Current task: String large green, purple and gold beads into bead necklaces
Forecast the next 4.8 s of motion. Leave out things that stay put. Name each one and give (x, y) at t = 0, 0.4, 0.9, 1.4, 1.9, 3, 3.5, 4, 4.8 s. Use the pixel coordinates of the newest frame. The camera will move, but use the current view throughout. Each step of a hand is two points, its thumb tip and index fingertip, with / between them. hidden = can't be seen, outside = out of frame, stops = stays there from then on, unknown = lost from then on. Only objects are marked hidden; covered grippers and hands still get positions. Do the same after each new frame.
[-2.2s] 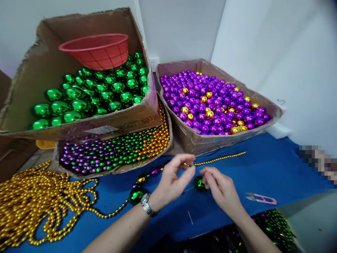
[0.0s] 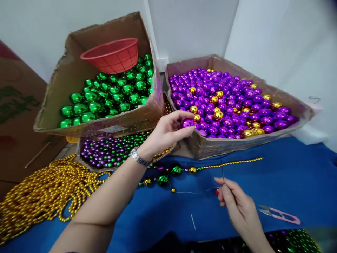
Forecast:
long beading needle: (222, 167) (188, 175) (190, 181) (178, 196) (181, 197) (186, 197) (189, 206) (186, 213) (184, 204)
large purple bead: (188, 124) (170, 164) (175, 187) (157, 179) (159, 186) (159, 190) (162, 194) (166, 198) (164, 193)
left hand: (194, 128)/(196, 117) (170, 162)/(173, 155) (177, 189)/(181, 182) (153, 175)/(155, 176) (159, 184)/(159, 179) (165, 196)/(164, 182) (169, 195)/(166, 188) (172, 201)/(168, 194) (167, 194)/(166, 187)
right hand: (224, 188)/(216, 181) (207, 198)/(200, 192) (205, 202)/(199, 194) (197, 212)/(190, 207) (199, 212)/(191, 206) (209, 208)/(201, 202) (209, 220)/(202, 212) (198, 227)/(193, 222) (199, 219)/(191, 211)

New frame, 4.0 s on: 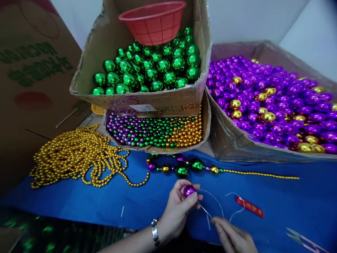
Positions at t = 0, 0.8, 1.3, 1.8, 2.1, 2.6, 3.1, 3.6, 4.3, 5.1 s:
long beading needle: (204, 210) (204, 201) (205, 201) (206, 200) (207, 201) (205, 184) (206, 180) (203, 178) (200, 168) (206, 177)
large purple bead: (190, 192) (191, 187) (190, 184) (192, 184) (193, 185) (210, 191) (214, 191) (211, 189) (209, 181) (208, 183)
small green bead: hidden hidden hidden hidden hidden hidden hidden hidden (188, 150) (205, 173)
left hand: (198, 197)/(191, 187) (195, 189)/(192, 180) (193, 183)/(192, 178) (197, 186)/(194, 177) (198, 186)/(193, 177) (204, 194)/(203, 173) (180, 145)/(182, 145) (164, 131)/(165, 131) (188, 149)/(192, 146) (204, 169)/(204, 164)
right hand: (219, 230)/(212, 221) (220, 221)/(212, 211) (221, 222)/(212, 211) (222, 221)/(214, 217) (223, 222)/(216, 222) (222, 211)/(213, 204) (226, 212)/(219, 202) (222, 209)/(215, 199) (223, 201)/(213, 194) (223, 199)/(214, 194)

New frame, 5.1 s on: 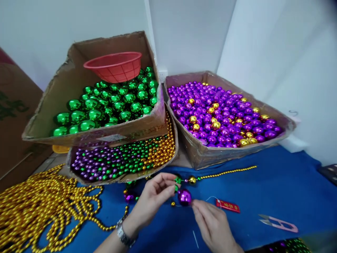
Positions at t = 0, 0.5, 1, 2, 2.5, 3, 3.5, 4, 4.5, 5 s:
long beading needle: (182, 191) (196, 180) (195, 181) (194, 181) (199, 180) (204, 179) (208, 178) (194, 181) (182, 181) (182, 187)
large purple bead: (184, 197) (201, 194) (201, 194) (201, 195) (207, 188) (211, 191) (215, 194) (203, 199) (192, 200) (188, 201)
small green bead: (176, 188) (197, 184) (197, 185) (197, 187) (202, 185) (206, 184) (211, 183) (197, 186) (186, 187) (181, 186)
large gold bead: hidden (198, 115) (199, 120) (200, 129) (289, 205) hidden hidden hidden hidden hidden
large gold bead: hidden hidden hidden hidden hidden hidden (226, 123) (188, 158) (172, 164) (176, 176)
left hand: (174, 185)/(176, 179) (195, 163)/(198, 164) (196, 120)/(199, 118) (202, 134)/(202, 125) (270, 209)/(284, 192) (288, 182)/(298, 167) (232, 128)/(230, 122) (184, 153)/(189, 148) (172, 163)/(173, 156) (173, 172)/(172, 160)
right hand: (198, 208)/(191, 207) (205, 200)/(199, 211) unknown

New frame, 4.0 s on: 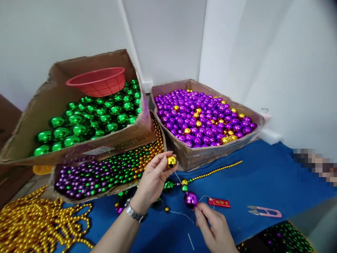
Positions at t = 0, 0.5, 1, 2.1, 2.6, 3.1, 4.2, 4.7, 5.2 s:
long beading needle: (182, 183) (171, 186) (170, 191) hidden (172, 189) (174, 189) hidden (161, 197) (160, 201)
large purple bead: (191, 200) (181, 203) (176, 204) hidden (180, 204) (182, 205) hidden (171, 211) (170, 213)
small green bead: (185, 188) (174, 191) (169, 191) hidden (175, 194) (177, 194) hidden (164, 201) (162, 204)
large gold bead: (171, 162) (157, 170) (162, 181) hidden (169, 186) (171, 185) hidden (158, 193) (155, 197)
small purple bead: hidden hidden hidden hidden hidden hidden hidden (124, 177) (137, 182)
left hand: (167, 157)/(172, 153) (157, 169)/(158, 162) (159, 177)/(159, 166) (128, 176)/(130, 174) (132, 175)/(133, 174) (132, 173)/(137, 170) (104, 176)/(111, 174) (120, 177)/(125, 172) (137, 181)/(140, 180)
right hand: (198, 211)/(198, 223) (188, 213)/(187, 222) (183, 222)/(179, 224) unknown

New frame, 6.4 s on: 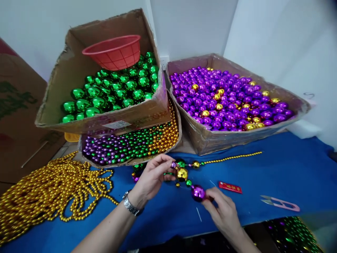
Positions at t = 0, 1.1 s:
long beading needle: (187, 181) (214, 147)
partly strung bead necklace: (142, 167) (162, 165)
large gold bead: (182, 174) (205, 190)
small purple bead: (174, 165) (209, 189)
left hand: (173, 162)/(173, 163) (211, 173)/(215, 162)
right hand: (202, 199)/(201, 201) (216, 175)/(207, 175)

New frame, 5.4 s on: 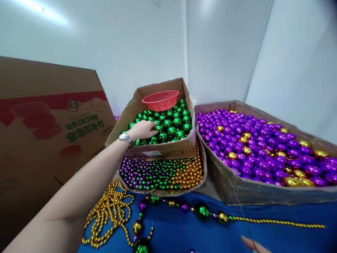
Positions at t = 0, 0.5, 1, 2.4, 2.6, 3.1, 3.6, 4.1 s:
long beading needle: hidden hidden (218, 226) (216, 214) (215, 212) (217, 214) (212, 210) (216, 223)
large green bead: (154, 129) (148, 129) (197, 186) (228, 234) (228, 232) (229, 234) (226, 233) (222, 235)
small gold bead: hidden hidden hidden hidden hidden (194, 172) (201, 192) (214, 214)
left hand: (157, 132)/(153, 131) (154, 129)/(153, 125) (190, 179)/(196, 179) (189, 178)/(190, 178) (191, 181)/(189, 180) (193, 175)/(194, 172) (200, 191)/(204, 189) (218, 216)/(217, 215)

